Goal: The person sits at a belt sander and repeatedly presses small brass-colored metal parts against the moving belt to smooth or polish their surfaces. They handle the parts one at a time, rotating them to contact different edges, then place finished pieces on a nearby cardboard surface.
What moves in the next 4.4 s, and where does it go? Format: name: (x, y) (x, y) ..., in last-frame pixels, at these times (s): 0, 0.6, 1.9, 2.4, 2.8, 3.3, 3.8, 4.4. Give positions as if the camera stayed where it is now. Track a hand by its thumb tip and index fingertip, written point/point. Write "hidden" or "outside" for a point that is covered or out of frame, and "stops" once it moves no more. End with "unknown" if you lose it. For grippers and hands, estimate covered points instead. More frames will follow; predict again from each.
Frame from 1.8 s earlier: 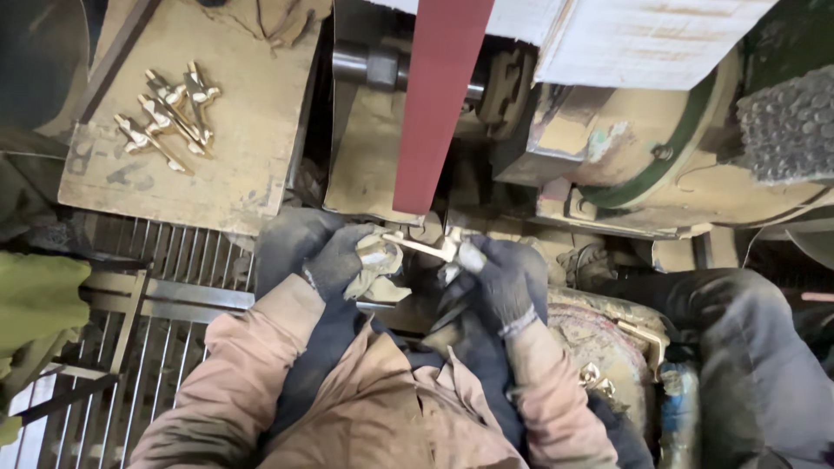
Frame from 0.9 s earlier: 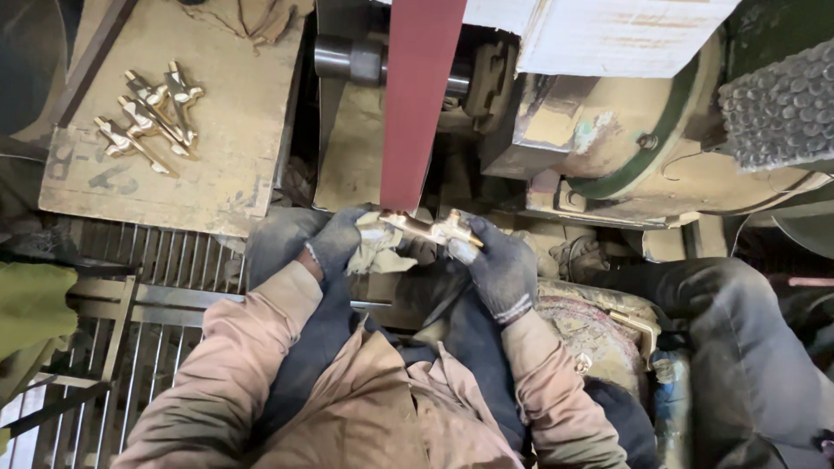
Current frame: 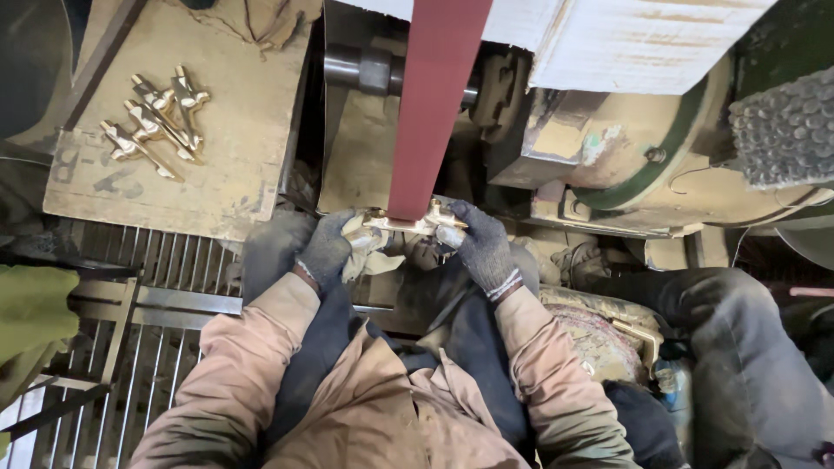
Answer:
brass faucet body: (414, 224) (406, 227) (635, 367) (629, 413) (615, 407) stops
brass faucet body: (136, 149) (136, 149) (136, 149) (136, 149) (136, 149) (136, 149) (136, 149) (137, 187)
dirty beige rag: (367, 255) (368, 256) (359, 274) (354, 273) (362, 266) (311, 228) hidden hidden
left hand: (380, 230)/(389, 218) (383, 228)/(390, 221) (371, 269)/(380, 258) (366, 269)/(373, 253) (378, 260)/(383, 241) (312, 216)/(309, 184) (158, 154)/(119, 144) (118, 199)/(95, 186)
right hand: (439, 228)/(445, 206) (445, 223)/(437, 221) (596, 394)/(579, 387) (596, 427)/(590, 423) (608, 389)/(610, 382) (474, 274)/(479, 262) (481, 270)/(487, 249) (481, 267)/(488, 247)

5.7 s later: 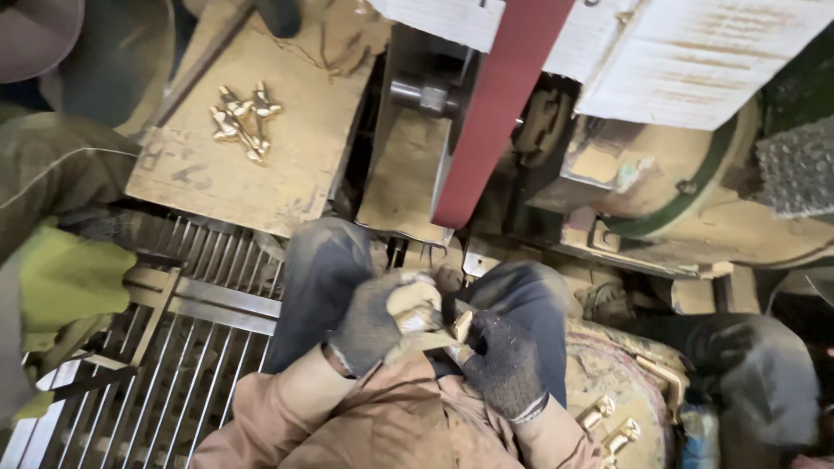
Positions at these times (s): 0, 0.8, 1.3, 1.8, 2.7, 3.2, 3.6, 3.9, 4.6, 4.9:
brass faucet body: (440, 326) (463, 315) (455, 243) (456, 240) (452, 240) (437, 246) (438, 242) (446, 250) (475, 316) (480, 315)
dirty beige rag: (414, 310) (408, 317) (417, 261) (423, 263) (419, 280) (415, 280) (417, 269) (402, 289) (300, 265) (304, 271)
left hand: (424, 308)/(433, 285) (427, 333)/(430, 297) (439, 253)/(441, 229) (444, 251)/(441, 224) (445, 268)/(444, 250) (437, 264)/(446, 255) (439, 247)/(448, 240) (426, 272)/(436, 260) (329, 279)/(300, 226) (314, 274)/(302, 240)
right hand: (449, 342)/(461, 323) (486, 332)/(492, 280) (476, 255)/(493, 243) (475, 248)/(488, 234) (468, 210)/(469, 192) (468, 197)/(464, 196) (465, 198)/(458, 209) (480, 223)/(477, 213) (494, 354)/(518, 323) (512, 349)/(524, 306)

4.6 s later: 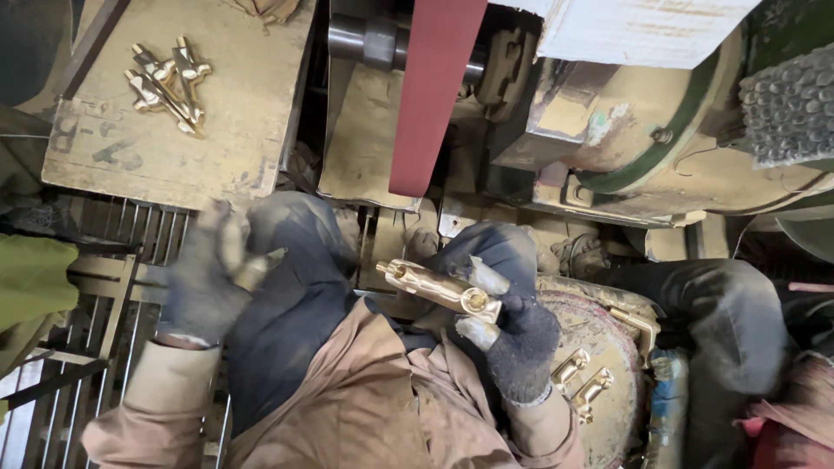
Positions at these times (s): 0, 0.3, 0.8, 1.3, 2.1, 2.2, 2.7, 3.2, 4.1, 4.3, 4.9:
brass faucet body: (439, 288) (443, 289) (396, 272) (388, 198) (385, 195) (384, 196) (383, 194) (386, 198) (430, 280) (452, 296) (412, 304)
dirty beige rag: (244, 251) (254, 255) (342, 266) (345, 204) (357, 210) (352, 215) (353, 212) (352, 214) (384, 294) (392, 322) (358, 294)
left hand: (278, 264)/(239, 208) (266, 258)/(249, 221) (351, 283)/(373, 240) (370, 186)/(375, 158) (371, 185)/(377, 179) (366, 188)/(372, 171) (368, 175)/(379, 178) (361, 177)/(376, 185) (405, 314)/(411, 275) (407, 337)/(419, 295) (374, 288)/(386, 266)
right hand: (460, 324)/(484, 291) (476, 321)/(488, 274) (444, 302)/(441, 254) (428, 217)/(433, 204) (431, 191)/(422, 197) (431, 205)/(425, 201) (425, 198)/(420, 202) (427, 214)/(426, 204) (469, 285)/(435, 255) (471, 282)/(436, 265) (449, 340)/(434, 297)

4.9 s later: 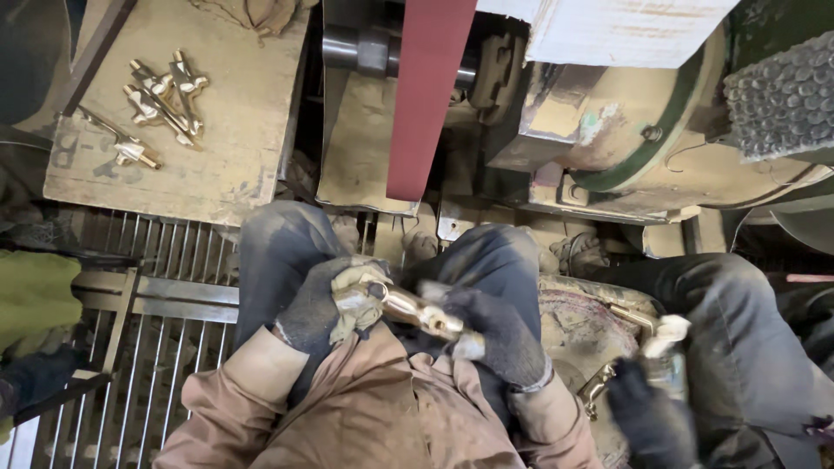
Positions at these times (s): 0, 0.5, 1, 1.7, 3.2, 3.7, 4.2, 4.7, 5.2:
brass faucet body: (410, 307) (412, 242) (413, 208) (406, 209) (410, 213) (421, 245) (429, 284) (413, 211) (410, 207)
dirty beige rag: (357, 300) (349, 259) (363, 229) (368, 224) (371, 237) (368, 259) (363, 292) (358, 233) (365, 230)
left hand: (372, 293)/(385, 270) (367, 257)/(375, 234) (378, 212)/(379, 207) (385, 194)/(393, 205) (382, 220)/(376, 227) (381, 248)/(390, 240) (374, 273)/(395, 264) (376, 224)/(381, 205) (378, 214)/(384, 210)
right hand: (448, 342)/(432, 300) (435, 259)/(441, 237) (431, 211)/(433, 190) (430, 191)/(433, 204) (444, 194)/(439, 207) (454, 252)/(448, 243) (456, 306)/(457, 266) (437, 222)/(444, 197) (437, 202)/(433, 193)

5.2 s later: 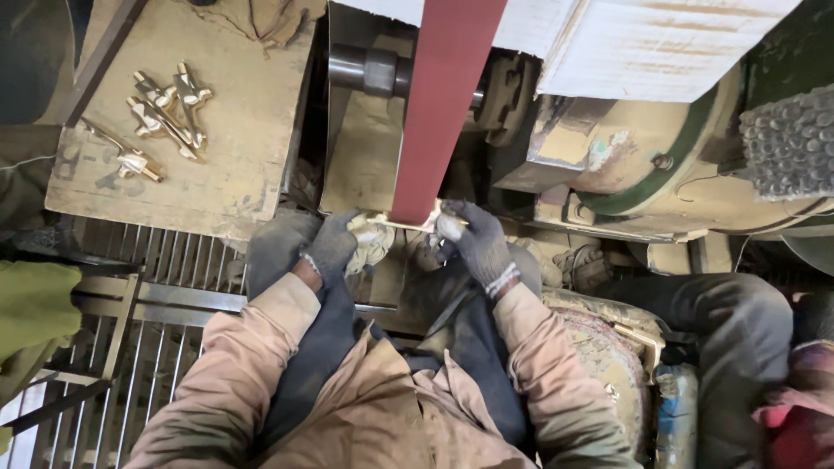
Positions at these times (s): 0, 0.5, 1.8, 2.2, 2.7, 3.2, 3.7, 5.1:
brass faucet body: (414, 223) (409, 223) (433, 238) (551, 304) (600, 407) hidden hidden hidden
brass faucet body: (125, 152) (125, 152) (125, 152) (125, 152) (125, 152) (125, 152) (125, 152) (211, 260)
dirty beige rag: (369, 245) (369, 246) (381, 248) (376, 259) (369, 262) (357, 248) (176, 194) (192, 300)
left hand: (382, 229)/(388, 226) (383, 228)/(387, 227) (396, 229)/(404, 227) (391, 259)/(396, 247) (386, 263)/(394, 247) (372, 243)/(376, 231) (201, 168)/(162, 152) (203, 303)/(208, 260)
right hand: (442, 219)/(437, 209) (446, 220)/(440, 218) (461, 240)/(455, 227) (576, 328)/(572, 307) (583, 417)/(587, 417) (546, 306)/(547, 293) (479, 275)/(484, 257) (477, 264)/(481, 246)

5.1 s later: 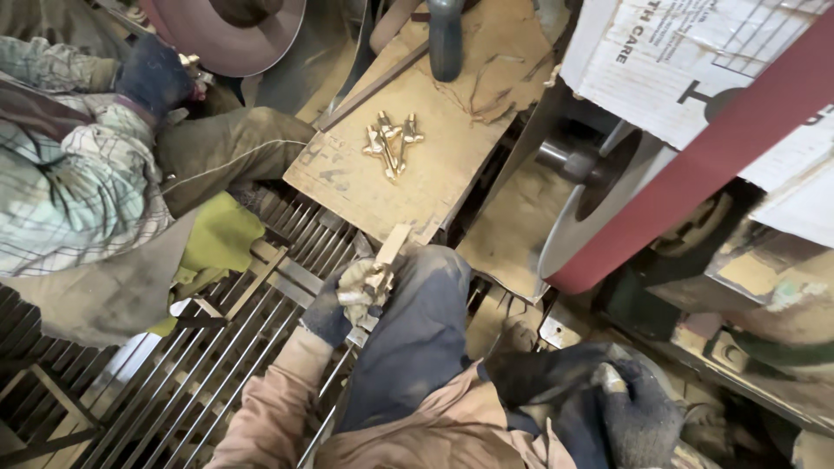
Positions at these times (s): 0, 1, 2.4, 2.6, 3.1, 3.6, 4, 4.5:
brass faucet body: (383, 264) (569, 396) (549, 308) (549, 308) (546, 306) (538, 311) (525, 310) (536, 307)
dirty beige rag: (361, 288) (480, 364) (513, 313) (512, 315) (511, 323) (506, 331) (510, 328) (505, 323)
left hand: (370, 294)/(382, 263) (493, 398)/(505, 342) (535, 317)/(535, 288) (533, 320)/(533, 294) (528, 326)/(531, 320) (526, 330)/(529, 325) (529, 316)/(537, 319) (531, 315)/(538, 317)
right hand: (606, 368)/(615, 353) (610, 414)/(614, 378) (576, 325)/(597, 316) (574, 318)/(594, 309) (578, 292)/(590, 274) (580, 278)/(579, 269) (582, 274)/(569, 278) (580, 282)/(567, 286)

